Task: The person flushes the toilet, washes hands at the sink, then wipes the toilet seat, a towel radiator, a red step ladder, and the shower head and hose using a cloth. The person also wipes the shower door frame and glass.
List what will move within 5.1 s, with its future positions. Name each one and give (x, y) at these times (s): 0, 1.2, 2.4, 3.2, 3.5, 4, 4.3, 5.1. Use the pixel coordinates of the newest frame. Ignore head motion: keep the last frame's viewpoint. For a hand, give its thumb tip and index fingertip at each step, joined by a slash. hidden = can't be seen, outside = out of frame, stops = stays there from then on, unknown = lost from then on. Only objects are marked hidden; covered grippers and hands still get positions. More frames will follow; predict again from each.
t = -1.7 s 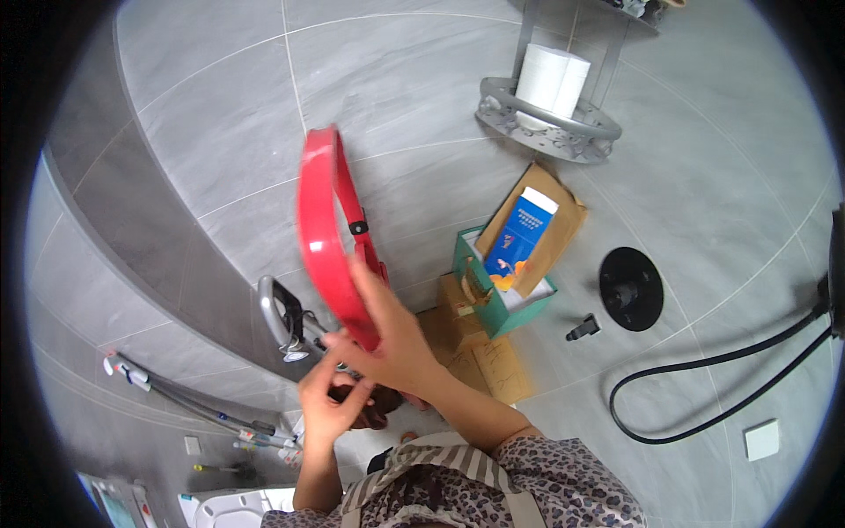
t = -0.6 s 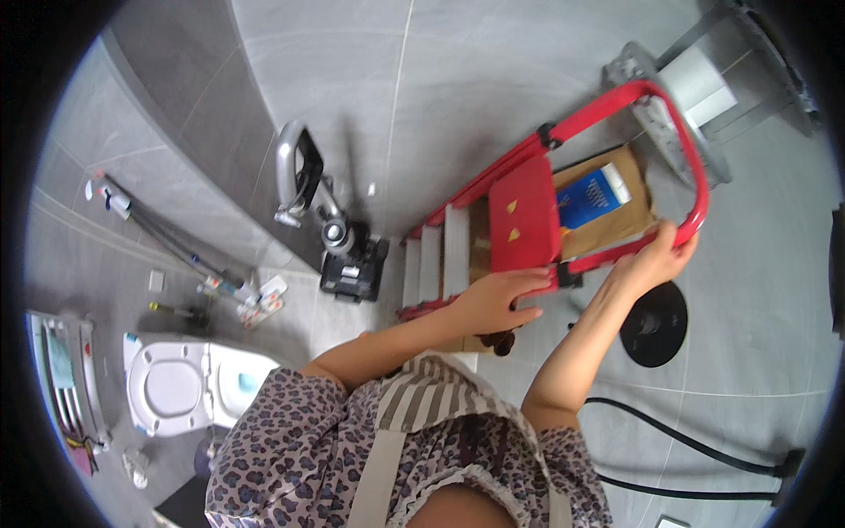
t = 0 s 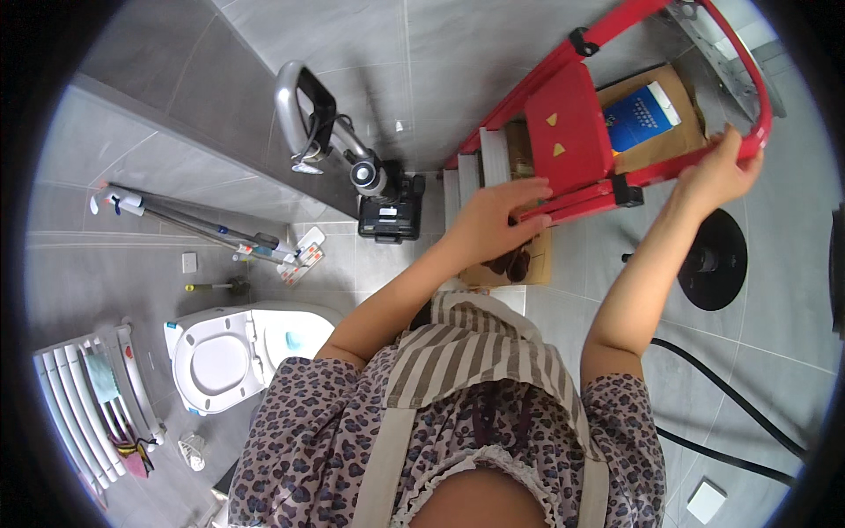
red step ladder: (570, 132) (689, 160) stops
maroon cleaning cloth: (510, 263) (593, 333) (650, 309) (688, 306) (682, 293) (671, 258) (655, 245) (700, 310)
left hand: (545, 223)/(548, 191) (600, 339)/(619, 333) (683, 305)/(685, 308) (700, 315)/(698, 302) (715, 289)/(713, 276) (672, 221)/(665, 213) (649, 228)/(646, 225) (718, 294)/(734, 298)
right hand: (728, 126)/(740, 132) (607, 336)/(599, 309) (635, 313)/(651, 298) (683, 324)/(700, 313) (655, 311)/(658, 295) (690, 280)/(677, 280) (659, 272)/(650, 277) (658, 303)/(699, 296)

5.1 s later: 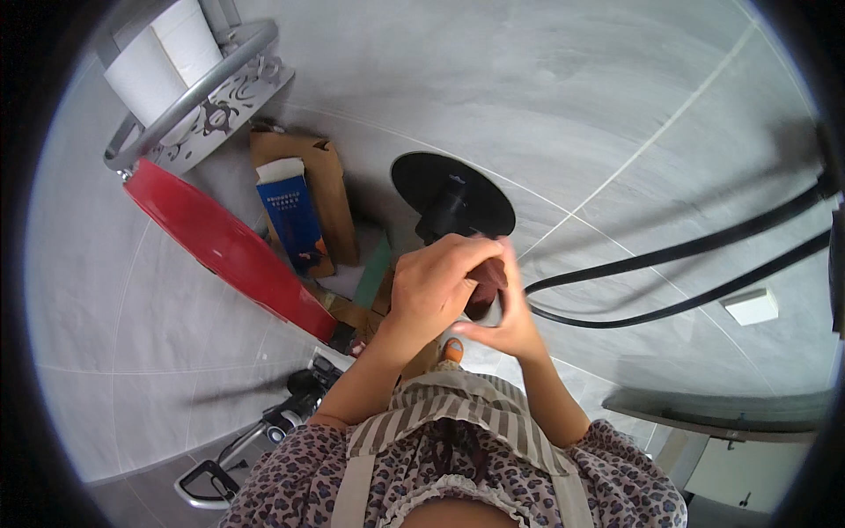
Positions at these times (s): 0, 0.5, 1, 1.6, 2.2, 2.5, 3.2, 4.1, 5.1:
maroon cleaning cloth: (485, 282) (453, 202) (450, 217) (444, 222) (441, 223) (446, 219) (438, 204) (465, 238) (396, 228)
left hand: (467, 264)/(481, 247) (380, 172)/(386, 168) (405, 211)/(398, 218) (406, 215)/(408, 215) (407, 212)/(411, 211) (412, 227)/(412, 228) (400, 236)/(399, 240) (388, 159)/(394, 159) (342, 192)/(360, 186)
right hand: (456, 322)/(483, 249) (502, 251)/(485, 238) (469, 230)/(455, 243) (439, 255)/(442, 266) (430, 259)/(440, 279) (446, 235)/(450, 223) (456, 223)/(468, 229) (493, 240)/(478, 250) (465, 263)/(462, 277)

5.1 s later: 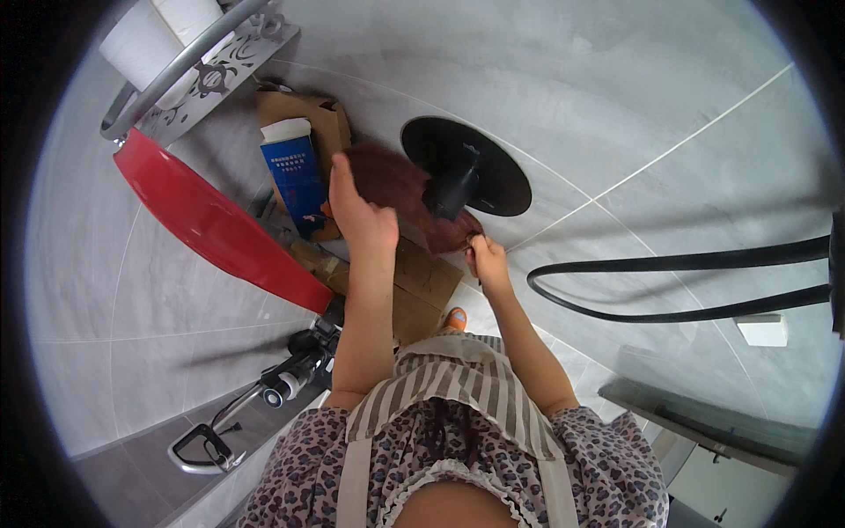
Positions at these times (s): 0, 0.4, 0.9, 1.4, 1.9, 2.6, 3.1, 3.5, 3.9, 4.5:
maroon cleaning cloth: (403, 195) (454, 242) (441, 262) (450, 332) (466, 245) (468, 263) (428, 257) (550, 276) (500, 155) (419, 178)
left hand: (345, 155)/(365, 149) (420, 219)/(422, 218) (418, 222)/(421, 218) (413, 319)/(408, 317) (394, 210)/(405, 203) (409, 222)/(413, 222) (418, 282)/(420, 281) (454, 306)/(456, 288) (453, 301)/(456, 285) (420, 301)/(424, 286)
right hand: (475, 236)/(471, 250) (477, 251)/(470, 262) (448, 262)/(442, 273) (479, 333)/(477, 344) (473, 264)/(465, 271) (465, 277)/(470, 291) (461, 262)/(456, 264) (536, 308)/(542, 286) (467, 179)/(476, 174) (408, 204)/(411, 195)

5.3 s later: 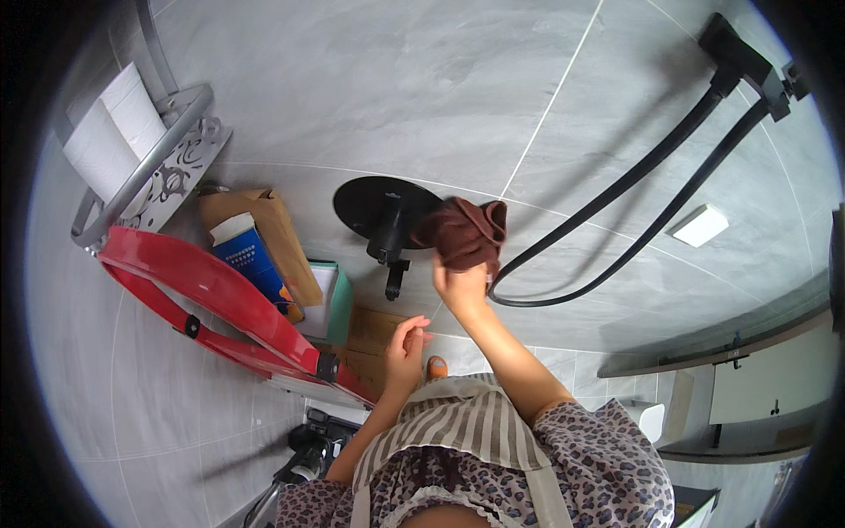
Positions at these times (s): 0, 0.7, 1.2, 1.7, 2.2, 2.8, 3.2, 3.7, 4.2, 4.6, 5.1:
maroon cleaning cloth: (462, 234) (452, 336) (584, 350) (759, 161) hidden hidden hidden hidden (754, 85) (672, 185) (687, 204)
black shower hose: (492, 296) (492, 296) (492, 296) (492, 296) (492, 296) (492, 296) (492, 296) (492, 296) (492, 296) (502, 302) (573, 332)
left hand: (420, 331)/(424, 319) (429, 342)/(392, 329) (569, 368)/(589, 339) (626, 347)/(652, 333) (655, 285)/(682, 259) unknown
right hand: (435, 251)/(435, 233) (447, 374)/(457, 360) (556, 385)/(575, 331) (777, 182)/(755, 125) unknown

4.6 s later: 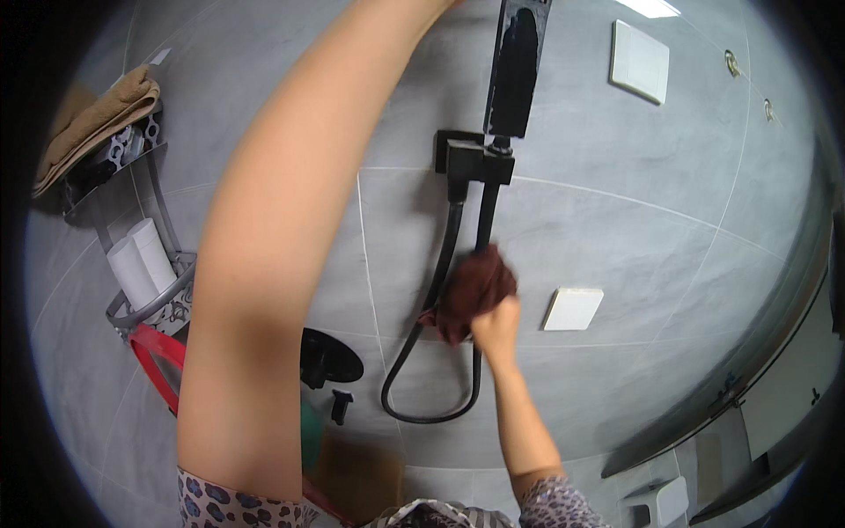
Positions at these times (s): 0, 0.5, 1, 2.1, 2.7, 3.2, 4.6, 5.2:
maroon cleaning cloth: (473, 290) (492, 300) (502, 469) (479, 225) (444, 439) (437, 477) (421, 341) (463, 326)
black shower hose: (422, 420) (460, 430) (452, 467) (436, 444) (476, 457) (470, 479) (431, 418) (431, 418)
right hand: (470, 280)/(481, 262) (474, 277)/(483, 290) (492, 464)/(502, 461) (472, 203)/(475, 195) (430, 428)/(434, 434) (431, 479)/(436, 475) (421, 391)/(405, 346) (540, 302)/(536, 290)

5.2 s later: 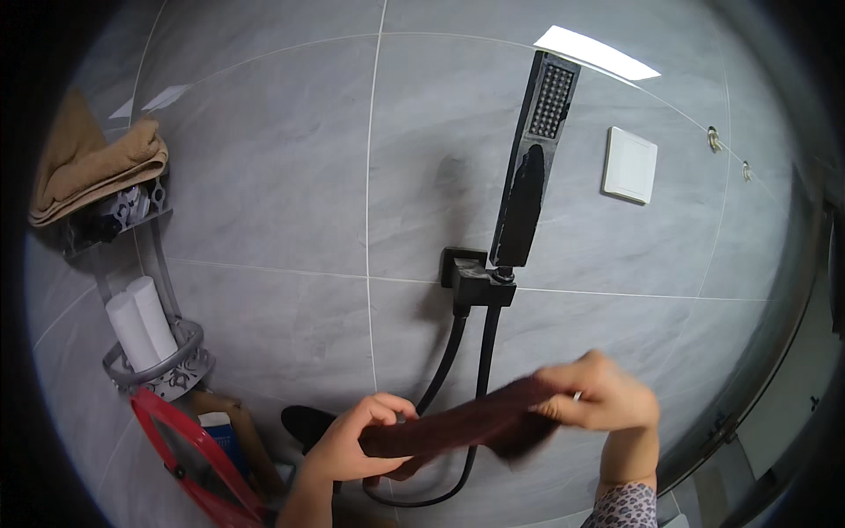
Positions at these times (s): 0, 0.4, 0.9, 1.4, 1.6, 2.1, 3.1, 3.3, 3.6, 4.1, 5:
maroon cleaning cloth: (469, 424) (373, 113) (483, 138) (470, 207) (468, 222) (480, 255) (497, 276) (470, 287) (453, 296) (486, 287) (487, 322)
black handheld shower head: (533, 158) (533, 158) (533, 158) (533, 158) (533, 158) (533, 158) (533, 158) (533, 158) (533, 158) (533, 158) (588, 176)
left hand: (414, 461)/(402, 421) (338, 180)/(278, 115) (379, 185)/(419, 163) (403, 275)/(420, 262) (379, 245)/(403, 229) (415, 295)/(439, 270) (439, 319)/(455, 292) (416, 400)/(425, 391) (392, 417)/(399, 407) (481, 337)/(498, 307) (489, 433)/(493, 438)
right hand: (534, 406)/(531, 395) outside (604, 104)/(594, 94) (538, 75)/(535, 71) (582, 160)/(565, 152) (553, 364)/(542, 346) (533, 399)/(535, 383) (542, 320)/(533, 297) (523, 306)/(515, 296) (493, 395)/(493, 384) (523, 308)/(521, 286)

